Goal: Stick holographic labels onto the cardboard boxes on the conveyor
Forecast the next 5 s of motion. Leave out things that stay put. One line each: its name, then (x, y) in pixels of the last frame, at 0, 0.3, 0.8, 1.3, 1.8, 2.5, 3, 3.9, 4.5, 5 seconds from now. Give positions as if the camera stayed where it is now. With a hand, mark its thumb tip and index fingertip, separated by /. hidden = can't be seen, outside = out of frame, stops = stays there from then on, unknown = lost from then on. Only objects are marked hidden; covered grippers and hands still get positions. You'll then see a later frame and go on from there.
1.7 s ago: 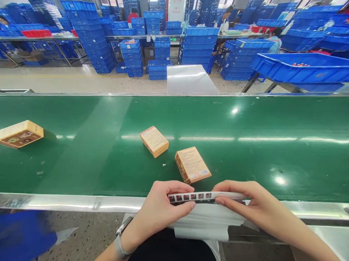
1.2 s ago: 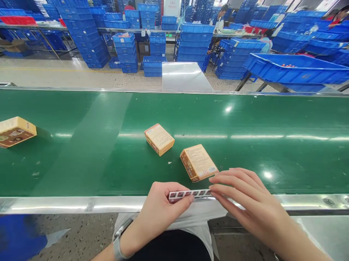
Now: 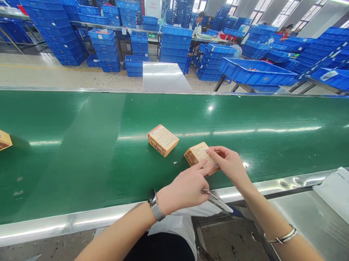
sheet of holographic labels: (214, 203) (218, 202) (179, 212) (174, 228) (163, 205) (188, 210) (199, 205) (214, 202) (139, 223) (130, 198)
tan and brown cardboard box: (163, 140) (163, 140) (170, 142) (153, 160) (153, 160) (176, 158) (186, 157) (201, 155) (203, 162) (203, 162)
tan and brown cardboard box: (4, 140) (4, 140) (4, 140) (4, 140) (4, 140) (4, 140) (4, 140) (4, 140) (96, 144) (120, 152)
small holographic label: (208, 152) (214, 150) (224, 154) (224, 154) (224, 154) (224, 154) (224, 154) (224, 154) hidden hidden
left hand: (209, 195)/(211, 201) (214, 194)/(217, 200) (160, 207)/(159, 208) (162, 213)/(156, 222) (156, 189)/(147, 205) (188, 194)/(184, 201) (201, 192)/(192, 200) (218, 187)/(211, 194) (146, 223)/(142, 229) (132, 197)/(132, 207)
right hand: (206, 150)/(208, 153) (215, 142)/(222, 141) (176, 154)/(175, 128) (161, 147)/(147, 134) (173, 186)/(168, 189) (179, 146)/(181, 150) (189, 147)/(191, 149) (200, 147)/(201, 142) (106, 144)/(122, 121) unknown

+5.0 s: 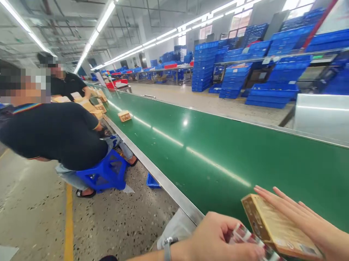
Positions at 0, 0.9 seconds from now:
sheet of holographic labels: (251, 243) outside
tan and brown cardboard box: (254, 182) (321, 254)
left hand: (272, 254)/(239, 251) outside

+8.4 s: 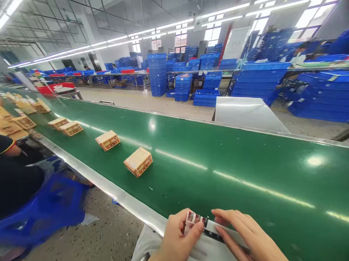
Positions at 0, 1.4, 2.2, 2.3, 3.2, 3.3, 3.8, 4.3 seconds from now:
sheet of holographic labels: (210, 236) (178, 235) (203, 257) (205, 259) outside outside (203, 251) (174, 231)
tan and brown cardboard box: (138, 162) (164, 172) (180, 188) (183, 189) (207, 200) (209, 201) (218, 201) (218, 201)
tan and brown cardboard box: (108, 140) (108, 140) (108, 140) (108, 140) (108, 140) (108, 140) (108, 140) (162, 161)
small holographic label: hidden (197, 165) (187, 181) (190, 182) (216, 191) (216, 191) (216, 191) hidden
left hand: (202, 220)/(192, 233) (164, 200)/(166, 209) (189, 240)/(190, 249) (192, 244)/(194, 253) outside (217, 259)/outside (200, 231)/(206, 239) (170, 191)/(169, 202)

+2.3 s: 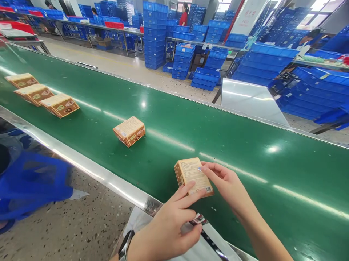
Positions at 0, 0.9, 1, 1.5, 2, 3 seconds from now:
sheet of holographic labels: (210, 241) (238, 258) (243, 258) (216, 240) (179, 217) (188, 217)
tan and brown cardboard box: (193, 178) (218, 190) (224, 192) (236, 193) stops
tan and brown cardboard box: (129, 131) (129, 131) (129, 131) (129, 131) (169, 146) (182, 156)
small holographic label: (200, 170) (228, 180) (228, 180) (228, 180) hidden hidden
small holographic label: hidden hidden hidden hidden (204, 142) (187, 147)
left hand: (196, 227)/(198, 235) (223, 246)/(226, 257) (223, 241)/(224, 253) (209, 219)/(213, 224) (174, 177)/(172, 188) (190, 181)/(186, 189)
right hand: (200, 165)/(199, 173) (236, 175)/(234, 172) (244, 185)/(236, 180) (228, 219)/(215, 218) (205, 152)/(202, 144) (185, 145)/(187, 150)

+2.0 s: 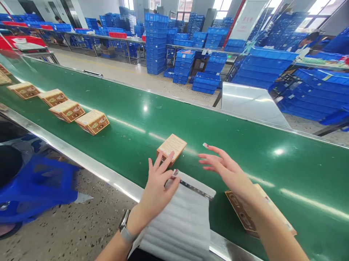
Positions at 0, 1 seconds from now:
sheet of holographic labels: (183, 217) (192, 218)
tan and brown cardboard box: (172, 149) (185, 159)
small holographic label: (206, 145) (190, 150)
left hand: (177, 179)/(175, 189) (192, 183)/(189, 190)
right hand: (207, 155)/(204, 147) (188, 148)/(189, 152)

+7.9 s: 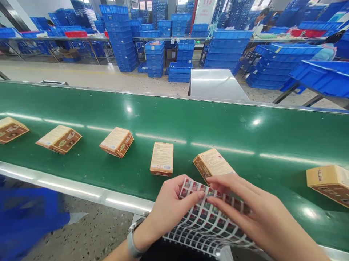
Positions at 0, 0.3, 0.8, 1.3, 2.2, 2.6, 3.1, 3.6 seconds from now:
sheet of holographic labels: (204, 217) (213, 224) (204, 222) (207, 221) (227, 227) (233, 232) (240, 236) (230, 228)
small holographic label: hidden hidden hidden (200, 195) (229, 158) (238, 163) (252, 164) (274, 167)
left hand: (206, 192)/(195, 197) (195, 191)/(193, 195) (198, 205)/(195, 205) (200, 203)/(197, 214) (228, 208)/(224, 214) (241, 212)/(233, 214) (255, 214)/(248, 216) (232, 196)/(224, 198)
right hand: (214, 198)/(209, 186) (211, 197)/(204, 192) (202, 200)/(206, 211) (206, 193)/(199, 193) (230, 156)/(226, 162) (236, 160)/(234, 165) (250, 160)/(263, 164) (240, 198)/(236, 198)

